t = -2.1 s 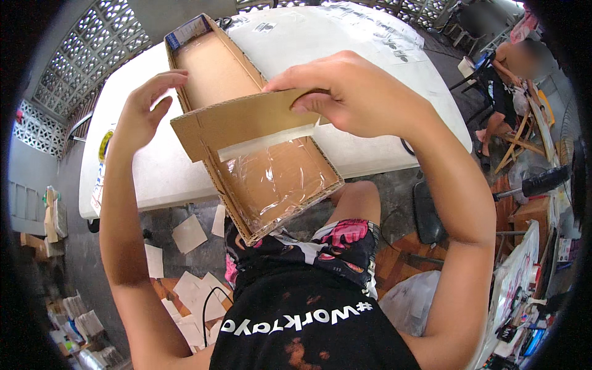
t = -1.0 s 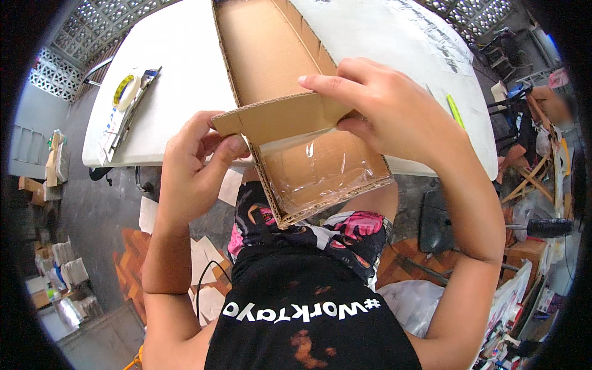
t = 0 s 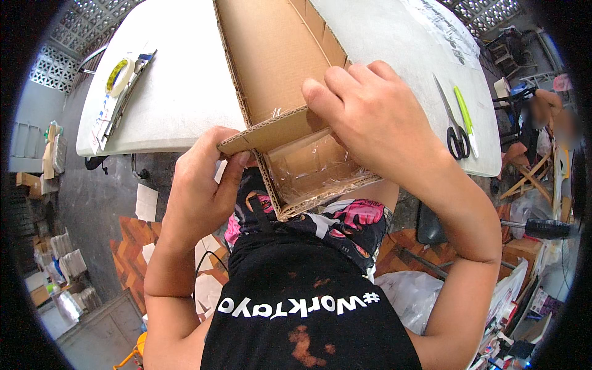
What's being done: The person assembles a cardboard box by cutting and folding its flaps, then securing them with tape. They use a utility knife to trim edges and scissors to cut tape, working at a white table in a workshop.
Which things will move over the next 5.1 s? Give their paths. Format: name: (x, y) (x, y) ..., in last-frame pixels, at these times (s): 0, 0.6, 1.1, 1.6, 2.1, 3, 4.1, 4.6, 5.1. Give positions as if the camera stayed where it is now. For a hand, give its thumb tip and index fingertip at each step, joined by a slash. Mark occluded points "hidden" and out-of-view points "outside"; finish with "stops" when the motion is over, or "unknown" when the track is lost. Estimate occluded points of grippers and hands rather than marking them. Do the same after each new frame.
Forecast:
long cardboard box: (289, 79) (296, 76) (292, 71) (290, 76) (292, 80) (304, 86) (290, 89) (285, 89) (282, 74)
cardboard divider panel: (282, 129) (319, 126) (322, 134) (327, 148) (332, 153) (318, 129) (314, 129) (311, 136) (312, 126)
left hand: (243, 151)/(244, 143) (249, 157)/(248, 147) (253, 168)/(250, 149) (260, 190)/(251, 159) (259, 196)/(251, 162) (244, 161)/(242, 153) (274, 144)/(263, 144) (270, 151)/(262, 146) (257, 135)/(256, 128)
right hand: (329, 109)/(319, 92) (397, 104)/(387, 83) (393, 108)/(393, 99) (389, 134)/(393, 109) (395, 143)/(389, 114) (387, 113)/(378, 100) (310, 61)/(324, 34) (305, 79)/(314, 45) (302, 66)/(312, 28)

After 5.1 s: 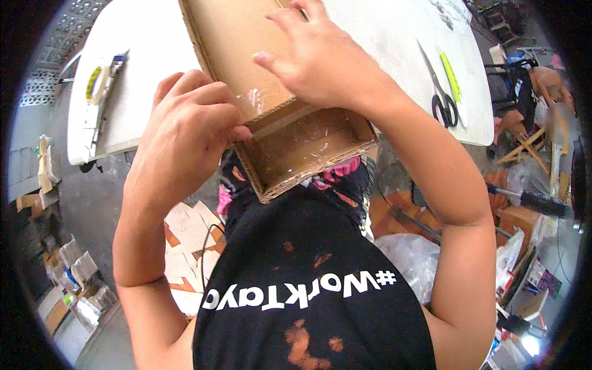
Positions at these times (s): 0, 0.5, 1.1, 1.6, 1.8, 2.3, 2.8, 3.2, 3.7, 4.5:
long cardboard box: (248, 60) (254, 59) (259, 60) (264, 67) (262, 64) (265, 71) (268, 74) (271, 75) (267, 68) (258, 49)
cardboard divider panel: (282, 109) (278, 116) (294, 109) (304, 104) (307, 104) (319, 107) (313, 106) stops
left hand: (229, 126)/(226, 120) (232, 144)/(227, 135) (233, 141)/(229, 134) (223, 154)/(221, 134) (225, 142)/(233, 115) (254, 125)/(252, 118) (266, 123)/(259, 118) (266, 128)/(256, 122) (264, 129)/(251, 123) (269, 130)/(258, 121)
right hand: (267, 49)/(275, 8) (267, 131)/(270, 121) (263, 136)/(262, 127) (325, 156)/(326, 132) (304, 165)/(321, 137) (310, 164)/(317, 136) (296, 170)/(305, 136) (260, 198)/(276, 173) (308, 155)/(317, 134) (319, 152)/(326, 139)

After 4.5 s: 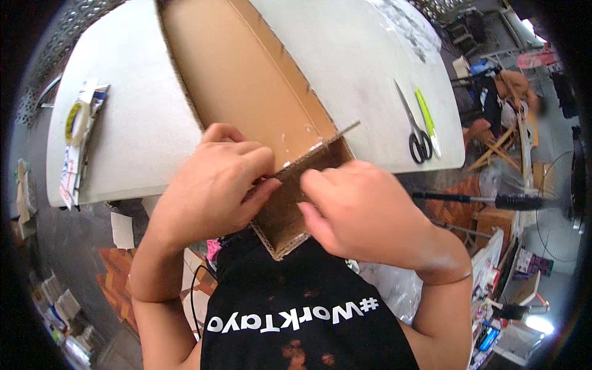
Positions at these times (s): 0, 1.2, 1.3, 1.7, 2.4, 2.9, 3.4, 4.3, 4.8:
long cardboard box: (254, 102) (260, 81) (249, 66) outside (78, 64) stops
cardboard divider panel: (303, 159) (334, 150) (342, 137) outside (122, 10) stops
masking tape roll: (77, 123) (77, 123) (77, 123) (77, 123) (87, 112) (174, 78) (175, 65) (295, 153) (290, 163)
black-handled scissors: (414, 128) (414, 128) (414, 128) (414, 128) (414, 128) (414, 124) (411, 123) (361, 147) (336, 144)
left hand: (268, 188)/(258, 180) (205, 93)/(214, 89) (197, 88)/(203, 83) (88, 21)/(95, 11) (97, 116)/(78, 95) (180, 98)/(168, 51) (109, 98)/(95, 85) (312, 171)/(324, 130) (309, 190)/(328, 163)
right hand: (317, 207)/(324, 195) (518, 187)/(529, 170) (475, 151)/(478, 137) (406, 169)/(400, 158) (323, 133)/(313, 125) (421, 139)/(426, 129) (416, 140)/(424, 124) (339, 187)/(357, 143) (323, 202)/(340, 147)

